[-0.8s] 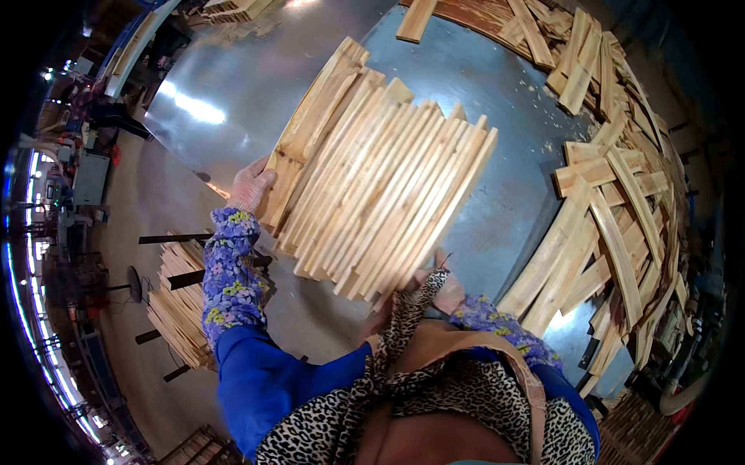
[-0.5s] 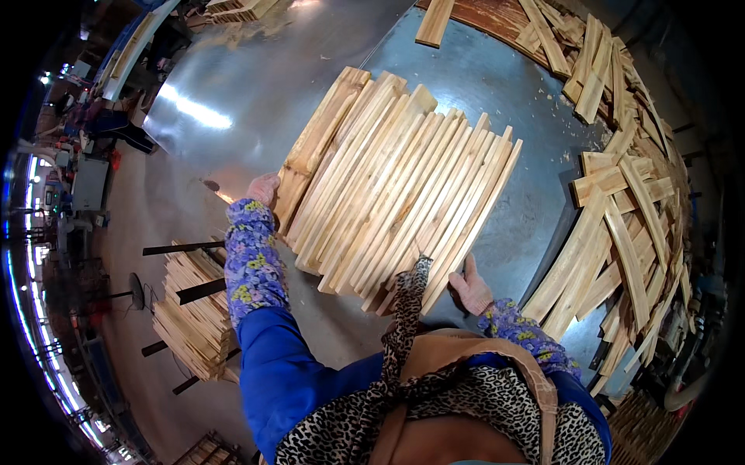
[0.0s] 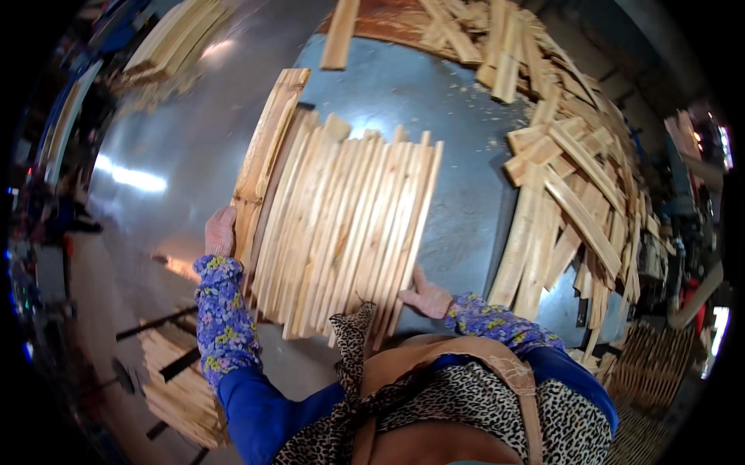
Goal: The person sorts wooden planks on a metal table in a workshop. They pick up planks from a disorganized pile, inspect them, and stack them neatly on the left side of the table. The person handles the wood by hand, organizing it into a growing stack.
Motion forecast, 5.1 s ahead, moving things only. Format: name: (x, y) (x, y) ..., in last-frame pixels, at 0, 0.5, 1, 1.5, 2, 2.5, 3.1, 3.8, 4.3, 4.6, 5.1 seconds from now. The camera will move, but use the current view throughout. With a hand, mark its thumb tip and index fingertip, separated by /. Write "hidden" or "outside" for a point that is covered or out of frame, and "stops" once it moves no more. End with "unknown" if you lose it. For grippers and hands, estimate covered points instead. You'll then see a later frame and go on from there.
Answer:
dark-streaked wooden plank: (262, 157) (442, 30) (447, 33) (447, 33) (447, 33) (447, 33) (447, 33) (447, 33) (447, 33) (447, 33) hidden
long pale wooden plank: (518, 236) (523, 227) (491, 237) (416, 240) (402, 236) (402, 236) (402, 236) hidden hidden hidden hidden
knotty wooden plank: (545, 149) (545, 149) (545, 149) (545, 149) (545, 149) (547, 147) (480, 227) (388, 208) stops
pair of pale wooden planks: hidden hidden hidden hidden hidden hidden hidden (565, 130) (558, 135) (527, 190) (463, 236)
pinkish-grained wooden plank: (579, 151) (579, 151) (579, 151) (579, 151) (579, 151) (579, 151) (579, 151) (579, 151) (565, 201) (562, 212) (469, 237)
left hand: (235, 207)/(241, 207) (454, 92)/(455, 83) (485, 255)/(465, 252) (406, 297)/(393, 280) (403, 298)/(382, 269) (397, 290)/(383, 262) (403, 291)/(388, 266) (512, 178)/(508, 154) (521, 173)/(517, 143) (497, 227)/(497, 230) (450, 315)/(438, 292)
right hand: (399, 295)/(416, 261) (483, 269)/(509, 244) (498, 261)/(492, 249) (518, 157)/(503, 157) (516, 151)/(507, 157) (522, 155)/(519, 159) (461, 273)/(455, 273) (504, 196)/(503, 191) (536, 219)/(533, 213) (536, 247)/(528, 238) (434, 309)/(444, 293)

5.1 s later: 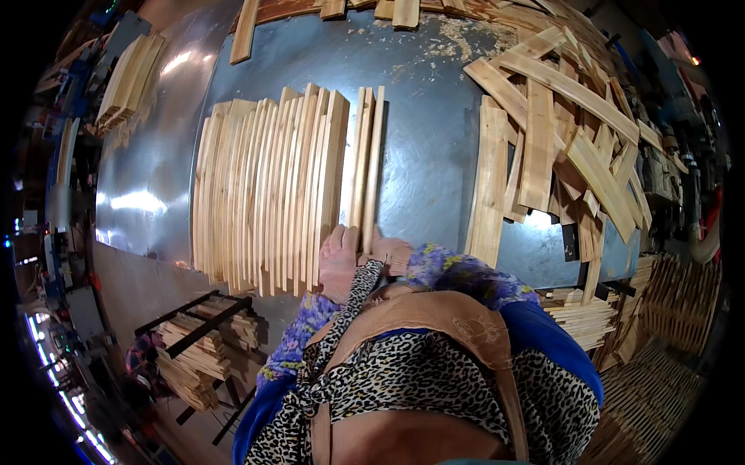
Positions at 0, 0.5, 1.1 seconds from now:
bundle of pale planks on edge: (268, 192) (268, 192) (285, 192)
pair of pale wooden planks: (359, 169) (335, 177) (335, 190)
pinkish-grained wooden plank: (374, 169) (349, 171) (348, 190)
long pale wooden plank: (488, 186) (500, 174) (417, 164)
left hand: (371, 255)/(356, 233) (357, 253)/(348, 233) (213, 210)/(202, 218)
right hand: (363, 252)/(380, 234) (478, 207)/(502, 181) (354, 196)/(368, 177)

